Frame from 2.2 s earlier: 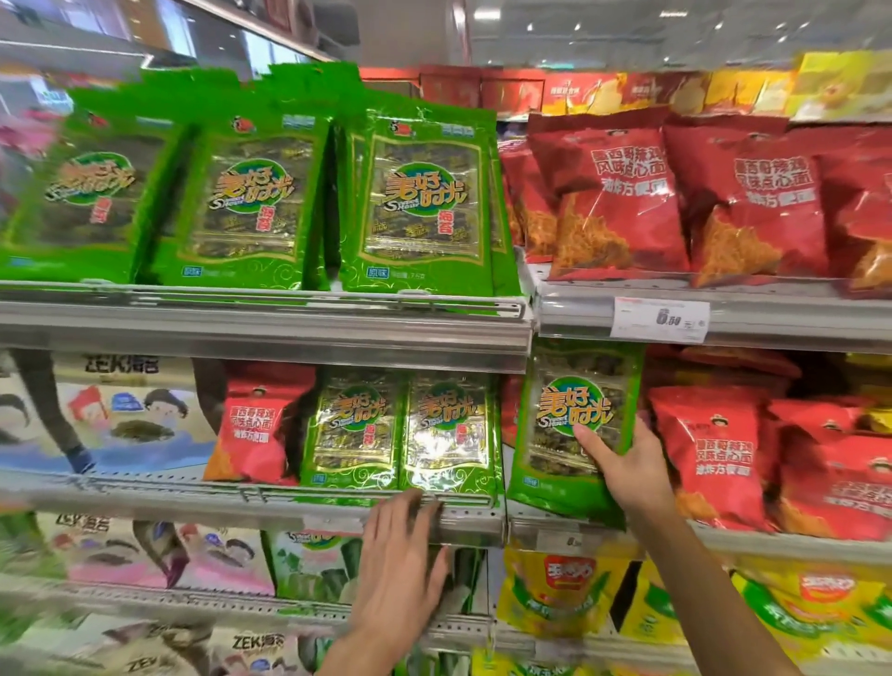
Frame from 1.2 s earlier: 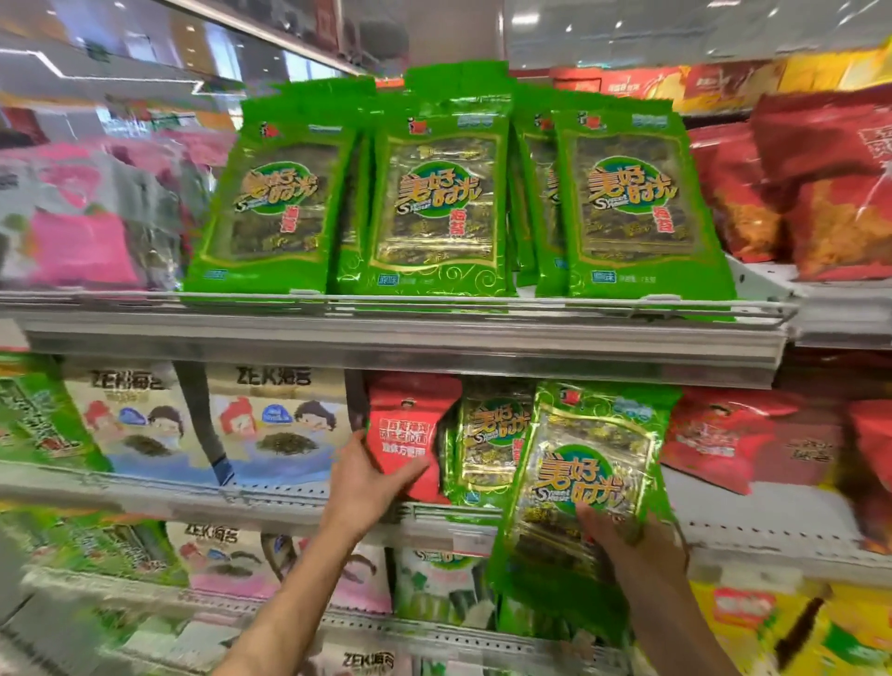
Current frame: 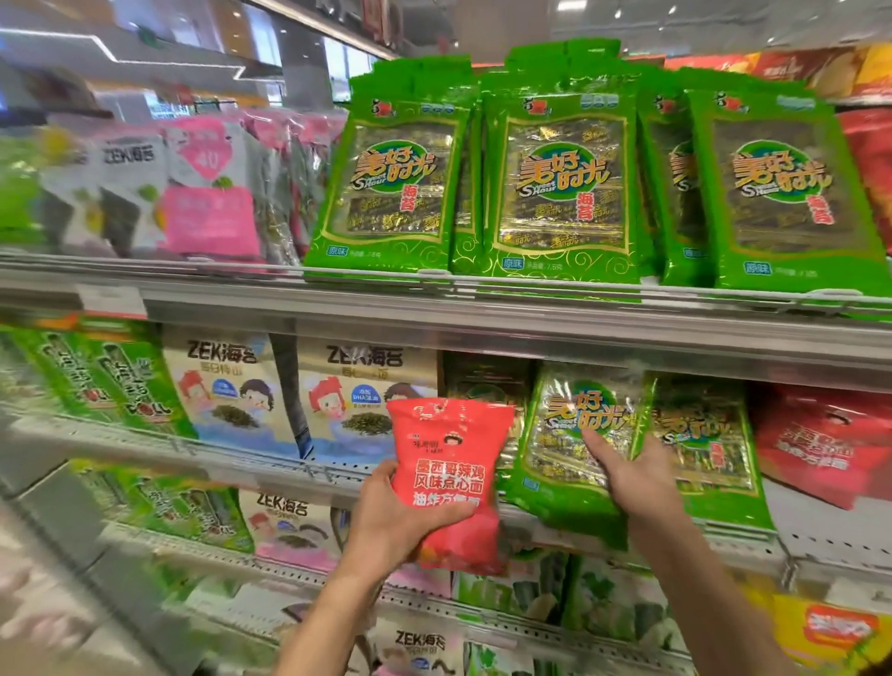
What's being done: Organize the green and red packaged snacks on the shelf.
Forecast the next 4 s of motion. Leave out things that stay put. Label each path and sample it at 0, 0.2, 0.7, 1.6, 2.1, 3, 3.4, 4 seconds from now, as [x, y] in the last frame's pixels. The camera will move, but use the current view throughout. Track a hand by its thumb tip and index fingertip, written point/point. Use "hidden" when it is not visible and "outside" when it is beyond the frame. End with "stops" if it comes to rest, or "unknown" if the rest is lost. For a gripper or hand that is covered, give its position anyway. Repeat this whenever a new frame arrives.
green seaweed pack: [578, 446] [526, 427] [486, 419] [471, 428] [471, 428] [471, 428] hidden hidden
red noodle snack bag: [449, 481] [410, 513] [398, 536] [719, 485] outside [889, 480] [889, 480] hidden
left hand: [474, 519]/[433, 474] [431, 554]/[395, 505] [417, 582]/[381, 531] [747, 527]/[680, 472] outside/[867, 458] outside/[856, 481] outside unknown
right hand: [582, 421]/[639, 420] [523, 394]/[574, 393] [476, 413]/[528, 409] [874, 559]/[847, 577] outside outside outside unknown

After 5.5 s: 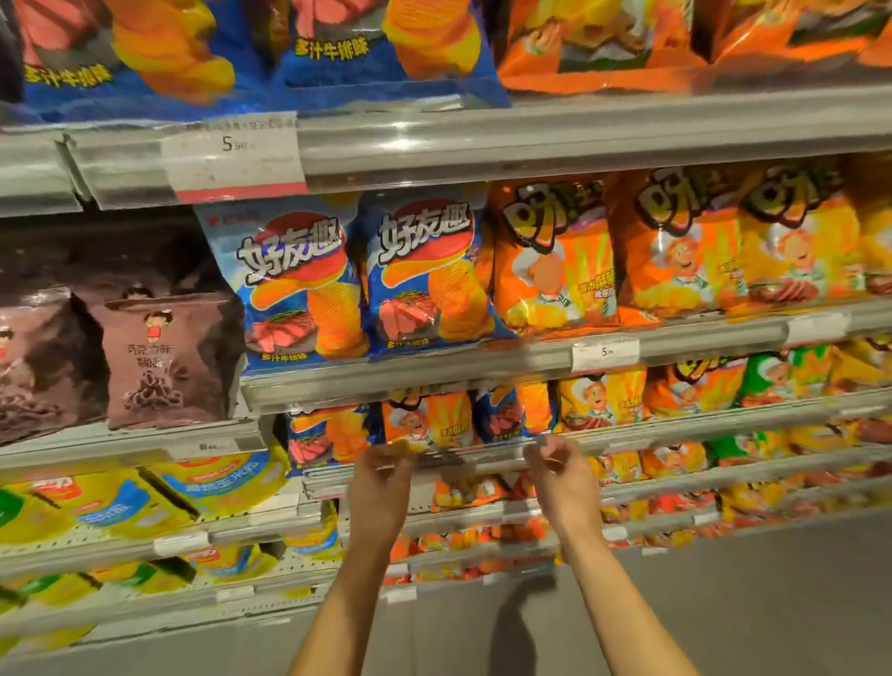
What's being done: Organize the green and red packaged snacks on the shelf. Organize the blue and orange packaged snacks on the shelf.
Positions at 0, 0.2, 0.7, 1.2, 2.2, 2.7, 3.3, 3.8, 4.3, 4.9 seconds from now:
orange potato sticks bag: [428, 421] [428, 421] [430, 419] [435, 416] [514, 403] [509, 407] [526, 411] stops
blue chips bag: [514, 411] [514, 411] [512, 408] [513, 407] [635, 434] [605, 452] [426, 438] [429, 424] stops
left hand: [411, 451]/[398, 451] [426, 424]/[411, 412] [443, 418]/[402, 402] [446, 422]/[421, 401] [522, 400]/[490, 383] [520, 414]/[505, 403] [379, 496]/[375, 447] [384, 495]/[370, 446] [398, 490]/[372, 449] [569, 444]/[580, 432]
right hand: [529, 445]/[538, 444] [514, 415]/[533, 399] [490, 406]/[510, 386] [494, 396]/[523, 393] [618, 451]/[634, 451] [598, 481]/[609, 460] [417, 427]/[435, 425] [421, 412]/[451, 388] [418, 434]/[459, 406] [679, 432]/[679, 428]

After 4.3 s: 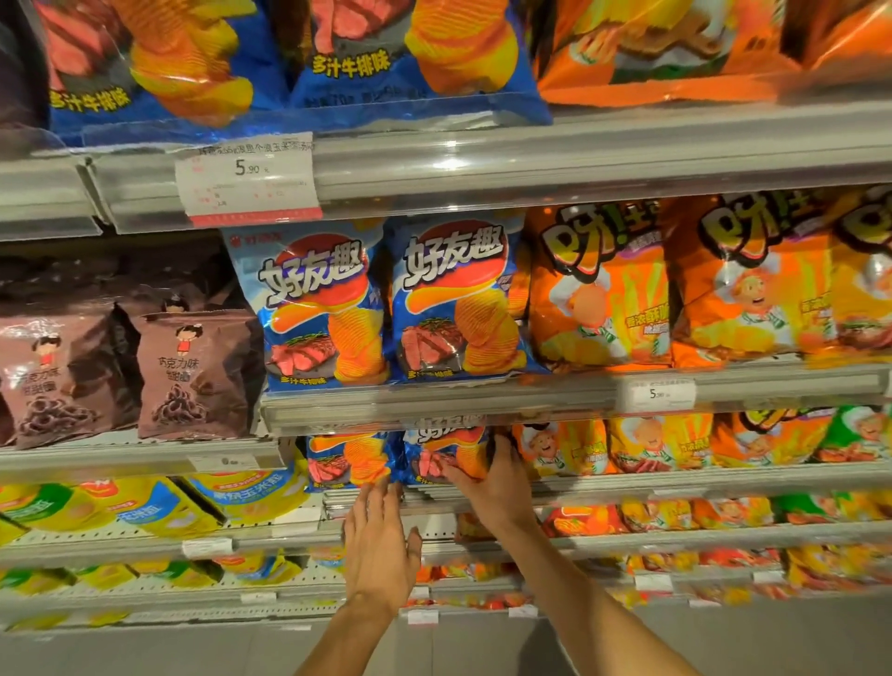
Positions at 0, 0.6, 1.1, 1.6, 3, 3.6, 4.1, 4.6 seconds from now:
yellow potato sticks bag: [661, 442] [661, 442] [669, 439] [675, 442] [796, 432] [803, 435] stops
orange potato sticks bag: [771, 436] [771, 436] [771, 436] [768, 438] outside [790, 512] [680, 444] [668, 442]
left hand: [417, 522]/[393, 475] [609, 491]/[623, 479] [676, 444]/[619, 425] [683, 430]/[642, 440] [826, 437]/[719, 410] [659, 535]/[647, 480] [617, 533]/[598, 463] [626, 524]/[601, 462]
right hand: [442, 464]/[488, 435] [742, 488]/[743, 484] [787, 448]/[804, 422] [757, 432]/[765, 408] outside [800, 557]/[761, 482] [671, 429]/[682, 418] [658, 440]/[668, 414]

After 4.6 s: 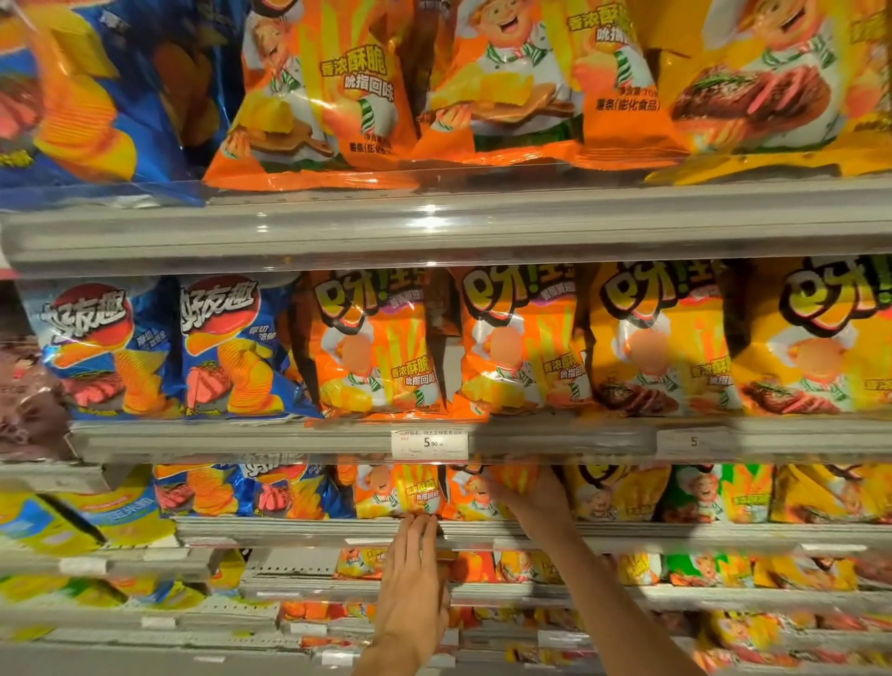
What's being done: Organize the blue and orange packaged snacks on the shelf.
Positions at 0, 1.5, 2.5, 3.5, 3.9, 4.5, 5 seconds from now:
green potato sticks bag: [718, 493] [718, 493] [725, 490] [866, 488] [834, 484] [856, 492] [856, 492]
yellow potato sticks bag: [832, 492] [832, 492] [834, 492] outside outside [791, 528] [715, 489]
left hand: [442, 571]/[427, 506] [728, 528]/[681, 498] [731, 495]/[685, 474] [850, 500]/[815, 476] [863, 506]/[799, 478] [666, 559]/[642, 516] [663, 567]/[633, 511]
right hand: [482, 487]/[502, 461] [873, 536]/[885, 519] [836, 488]/[835, 454] outside outside [807, 549]/[773, 501] [709, 483]/[725, 452]

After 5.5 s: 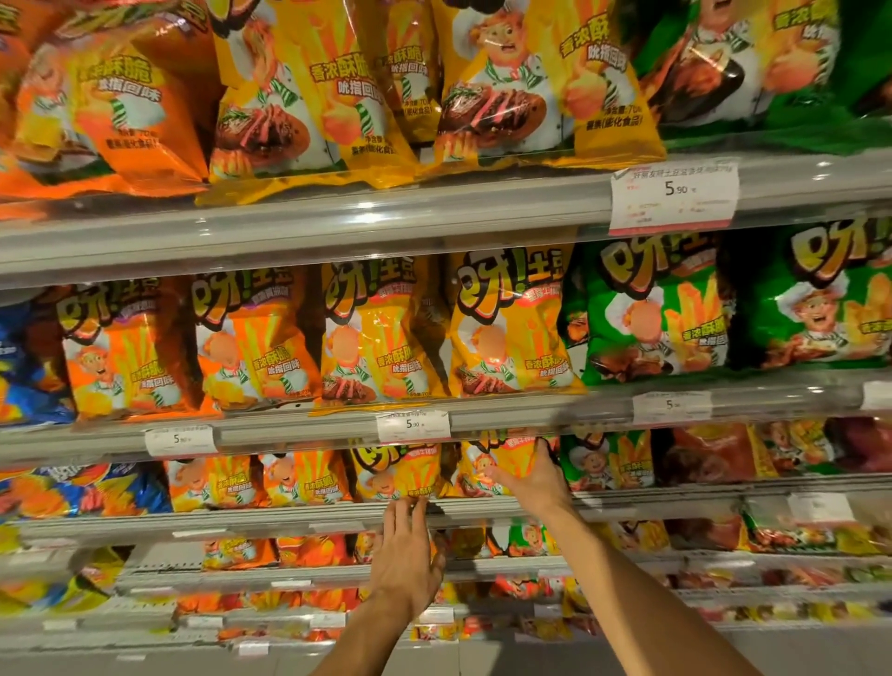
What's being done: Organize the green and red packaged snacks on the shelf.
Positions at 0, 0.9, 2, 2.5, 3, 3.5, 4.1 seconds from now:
red Lay's chips bag: [715, 453] [715, 453] [711, 452] [715, 453] [749, 437] [755, 439] [789, 466]
green potato sticks bag: [800, 446] [800, 446] [776, 444] [806, 443] outside outside outside
left hand: [442, 540]/[421, 489] [714, 468]/[677, 447] [732, 461]/[689, 442] [733, 458]/[687, 441] [759, 438]/[707, 426] [752, 434]/[711, 426] [799, 478]/[750, 443]
right hand: [485, 465]/[541, 438] [818, 478]/[822, 468] [757, 435]/[757, 425] [794, 430]/[812, 423] outside outside outside

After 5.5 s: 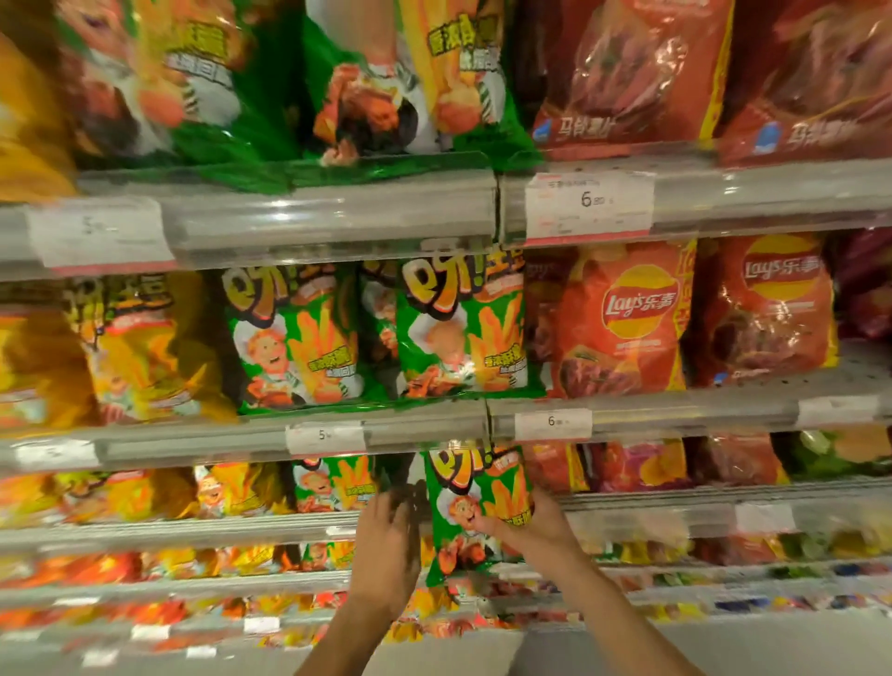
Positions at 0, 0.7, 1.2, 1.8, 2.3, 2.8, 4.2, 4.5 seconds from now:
green potato sticks bag: [477, 506] [424, 473] [433, 475] stops
pink Lay's chips bag: [641, 464] [641, 464] [641, 464] [641, 464] [638, 457] [637, 459] [767, 456] [749, 458]
red Lay's chips bag: [739, 460] [739, 460] [739, 460] [739, 460] [738, 455] [738, 456] outside [872, 484]
left hand: [414, 549]/[417, 511] [405, 552]/[390, 494] [424, 537]/[409, 502] [634, 483]/[599, 454] [646, 465]/[596, 443] [647, 461]/[614, 440] [776, 455]/[737, 437] [754, 474]/[724, 448]
right hand: [476, 529]/[491, 500] [410, 471]/[435, 456] [461, 494]/[474, 466] [764, 496]/[765, 491] [727, 456]/[749, 434] [722, 439]/[717, 429] outside [854, 504]/[877, 471]

